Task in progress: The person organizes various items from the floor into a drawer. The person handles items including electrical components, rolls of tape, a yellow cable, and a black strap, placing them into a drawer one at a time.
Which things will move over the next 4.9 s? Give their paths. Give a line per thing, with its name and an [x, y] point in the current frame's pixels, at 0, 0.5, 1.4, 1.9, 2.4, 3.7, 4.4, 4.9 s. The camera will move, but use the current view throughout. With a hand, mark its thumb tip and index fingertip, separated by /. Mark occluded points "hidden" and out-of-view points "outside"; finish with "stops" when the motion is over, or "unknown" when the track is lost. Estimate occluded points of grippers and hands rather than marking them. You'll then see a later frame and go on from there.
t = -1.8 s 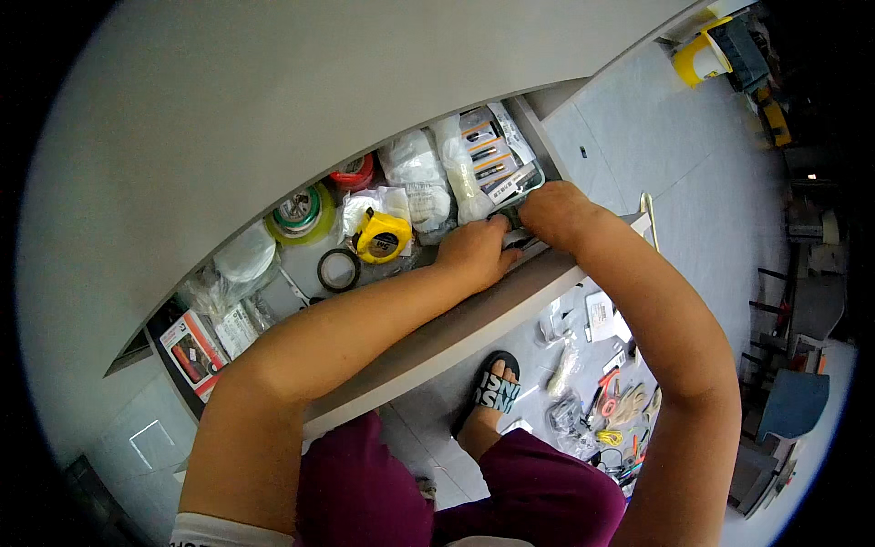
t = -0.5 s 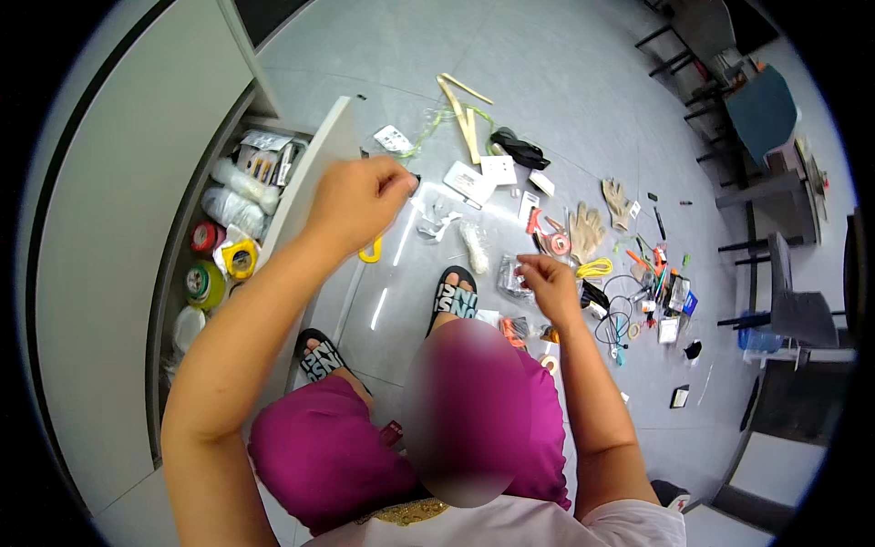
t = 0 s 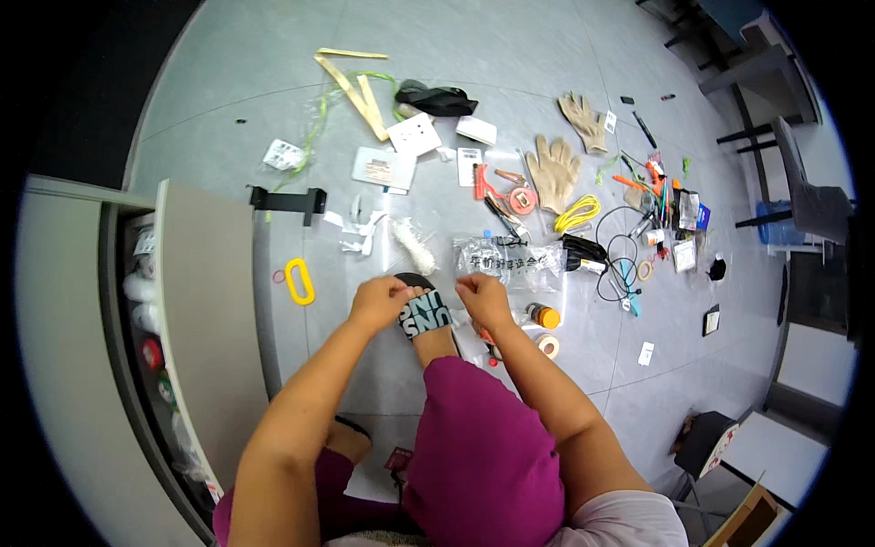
clear printed plastic bag of hardware: [509, 261] [487, 263] [436, 230] [110, 334] [180, 412] [201, 320] stops
red tape roll: [522, 200] [522, 200] [522, 200] [522, 200] [522, 200] [522, 200] [522, 200] [501, 221]
black-handled tool: [500, 215] [500, 215] [500, 215] [500, 215] [500, 215] [500, 215] [500, 215] [484, 238]
left hand: [409, 293]/[403, 291] [447, 286]/[438, 277] [471, 280]/[425, 213] [136, 381]/[114, 306] [189, 419]/[175, 404] [211, 336]/[206, 332] [130, 313]/[127, 288] [456, 272]/[454, 265]
right hand: [460, 289]/[462, 279] [497, 276]/[515, 240] [494, 245]/[467, 212] [141, 392]/[148, 244] [153, 397]/[142, 358] [208, 330]/[218, 301] [480, 248]/[483, 245] [491, 231]/[500, 216]

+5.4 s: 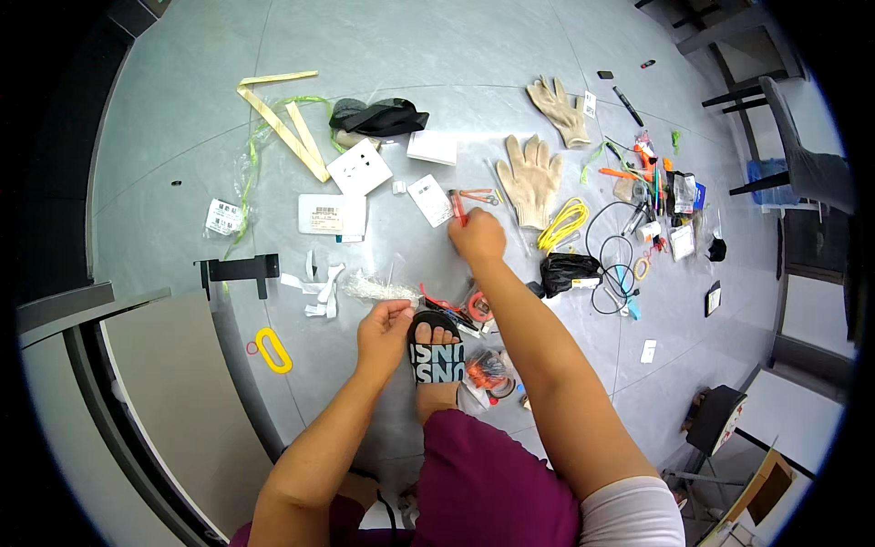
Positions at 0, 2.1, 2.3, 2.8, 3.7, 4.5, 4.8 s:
coiled yellow cable: [563, 224] outside outside outside outside outside [281, 545]
left hand: [408, 309]/[408, 301] outside outside outside outside outside outside

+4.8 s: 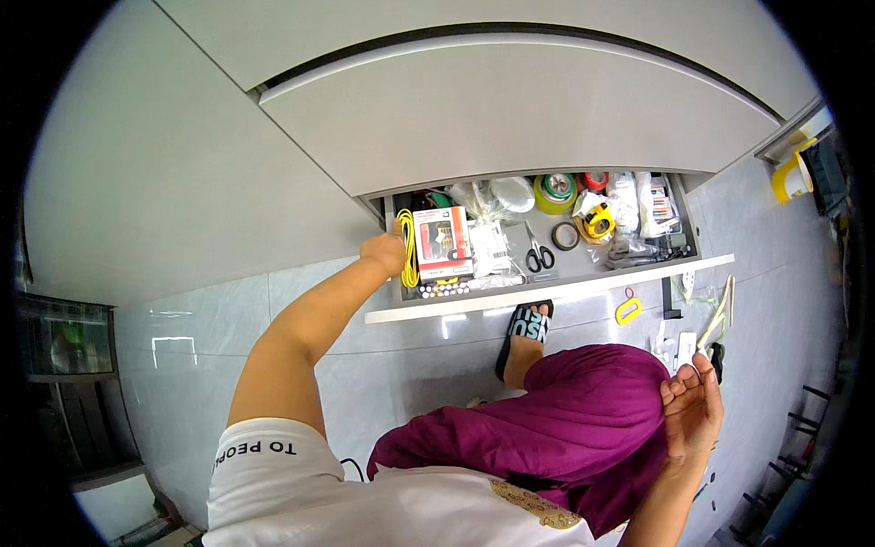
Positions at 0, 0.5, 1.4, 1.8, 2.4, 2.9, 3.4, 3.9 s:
coiled yellow cable: [407, 248] [434, 278] hidden hidden hidden hidden hidden hidden
white cord in clear bag: hidden hidden [652, 380] [651, 379] [634, 372] [672, 362] stops
white wall socket: hidden hidden [699, 364] [699, 364] [697, 359] [689, 381] [687, 381] [697, 380]
left hand: [405, 257]/[393, 219] [470, 250]/[465, 219] [640, 366]/[637, 355] [657, 392]/[641, 384] [635, 379]/[634, 368] [678, 377]/[672, 370] [678, 374]/[674, 365] [680, 371]/[678, 371]
right hand: [714, 371]/[699, 354] [746, 405]/[737, 385] [643, 398]/[655, 398] [644, 395]/[646, 393] [690, 365]/[690, 370] [682, 392]/[676, 392] [690, 409]/[685, 405] [686, 396]/[686, 398]

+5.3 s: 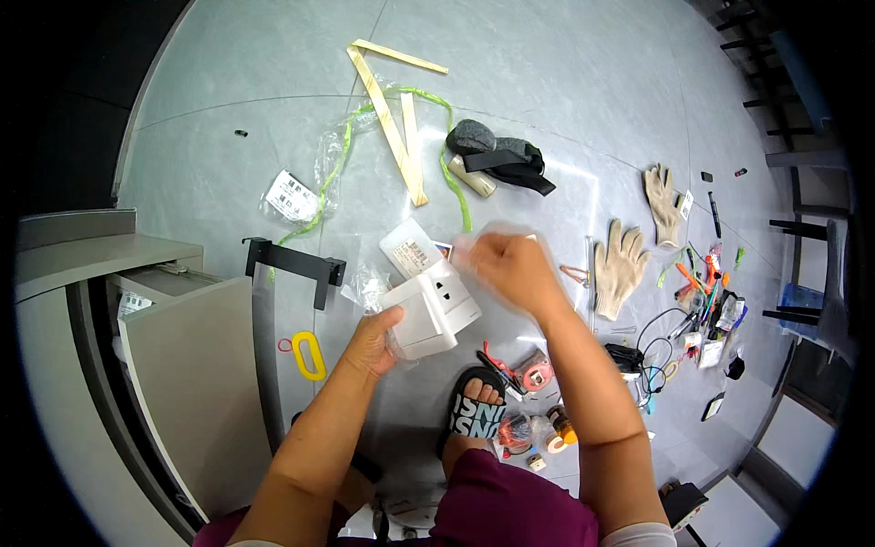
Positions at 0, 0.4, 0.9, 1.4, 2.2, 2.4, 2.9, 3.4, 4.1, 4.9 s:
white cord in clear bag: [370, 291] [389, 297] [409, 304] [402, 311] [390, 321] stops
white wall socket: [448, 294] [468, 305] [428, 348] hidden hidden hidden hidden hidden hidden hidden
white wall switch: [417, 320] [439, 329] [458, 376] [500, 437] stops
black strap with gray padding: [499, 156] [513, 174] [519, 302] [509, 306] [518, 361] [521, 358] [533, 358] [525, 350] [536, 362] [536, 373]
left hand: [396, 308]/[414, 290] [423, 317]/[427, 299] [440, 340]/[400, 284] [479, 348]/[455, 301] [469, 370]/[490, 382] [474, 366]/[493, 375] [476, 362]/[489, 366] [483, 358]/[481, 351] [510, 398]/[491, 353] [533, 397]/[522, 367]
right hand: [453, 253]/[476, 263] [526, 200]/[538, 173] [546, 311]/[541, 298] [559, 345]/[589, 314] [553, 360]/[559, 344] [552, 355]/[560, 341] [580, 364]/[578, 365] [562, 384]/[557, 379] [556, 382]/[565, 359] [542, 390]/[562, 357]

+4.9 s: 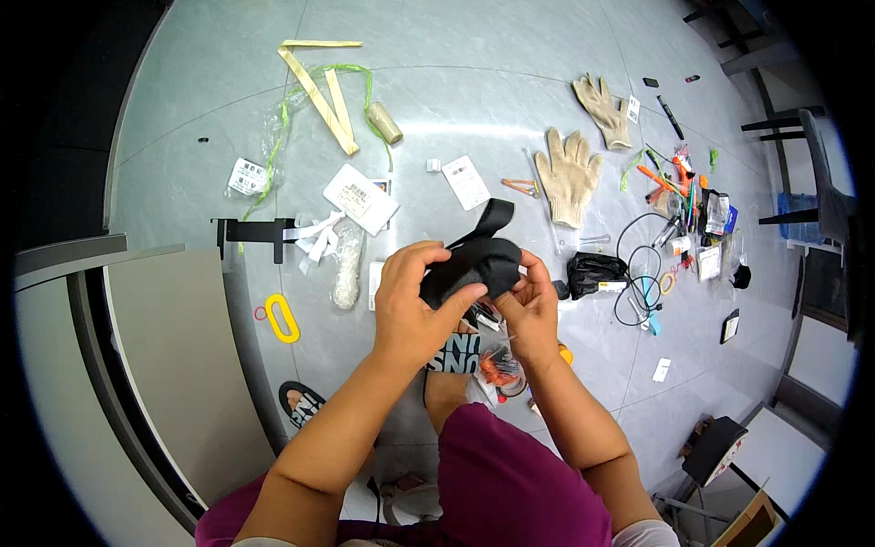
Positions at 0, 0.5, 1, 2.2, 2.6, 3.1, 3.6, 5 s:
black strap with gray padding: [473, 265] [463, 292] [467, 297] [497, 300] [478, 301] outside outside [229, 399]
left hand: [472, 287]/[446, 252] [427, 266]/[415, 287] [468, 305]/[455, 264] [472, 339]/[472, 267] [433, 376]/[420, 275] unknown
right hand: [490, 288]/[506, 251] [493, 289]/[513, 240] [491, 278]/[495, 253] [491, 276]/[495, 286] [480, 311]/[479, 244] outside/[170, 545] outside/[191, 544] outside/[228, 543]

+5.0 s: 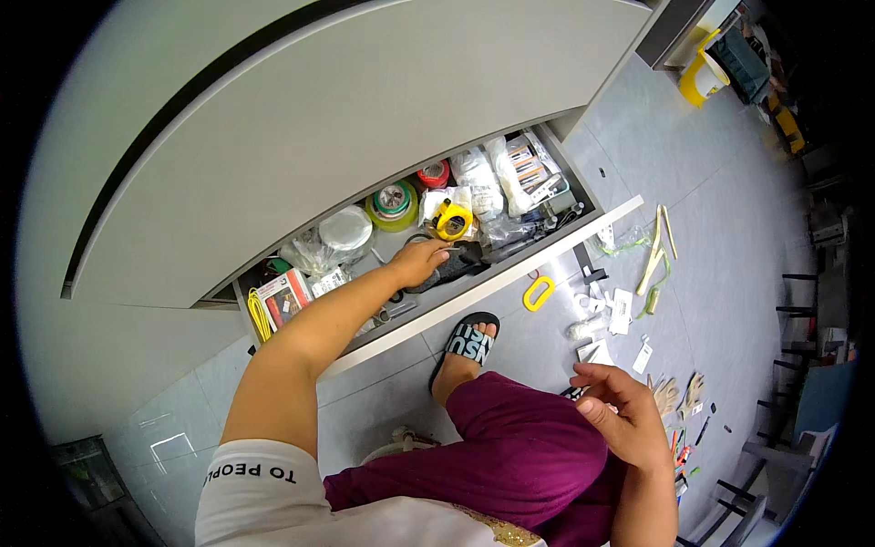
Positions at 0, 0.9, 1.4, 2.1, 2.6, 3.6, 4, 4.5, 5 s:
white wall socket: [586, 347] [586, 347] [586, 347] [630, 333] [355, 270] [383, 271] [384, 274] [372, 274] hidden
white wall switch: [598, 361] [598, 361] [593, 360] [672, 343] [546, 232] [435, 261] [436, 264] [401, 260] [377, 267]
black strap with gray padding: [451, 264] hidden hidden hidden [422, 282] stops
left hand: [444, 257]/[445, 248] [566, 271]/[567, 237] [577, 351]/[571, 338] [631, 314]/[623, 315] [329, 274]/[337, 274] [365, 279]/[367, 279] [372, 288]/[367, 295] [362, 292]/[363, 287] [374, 297]/[375, 251]
right hand: [577, 406]/[581, 371] [702, 347]/[697, 337] [575, 382]/[606, 347] [663, 355]/[658, 327] [567, 220]/[558, 223] [451, 247]/[457, 244] [454, 254]/[459, 249] [417, 266]/[419, 267] [413, 261]/[414, 257]

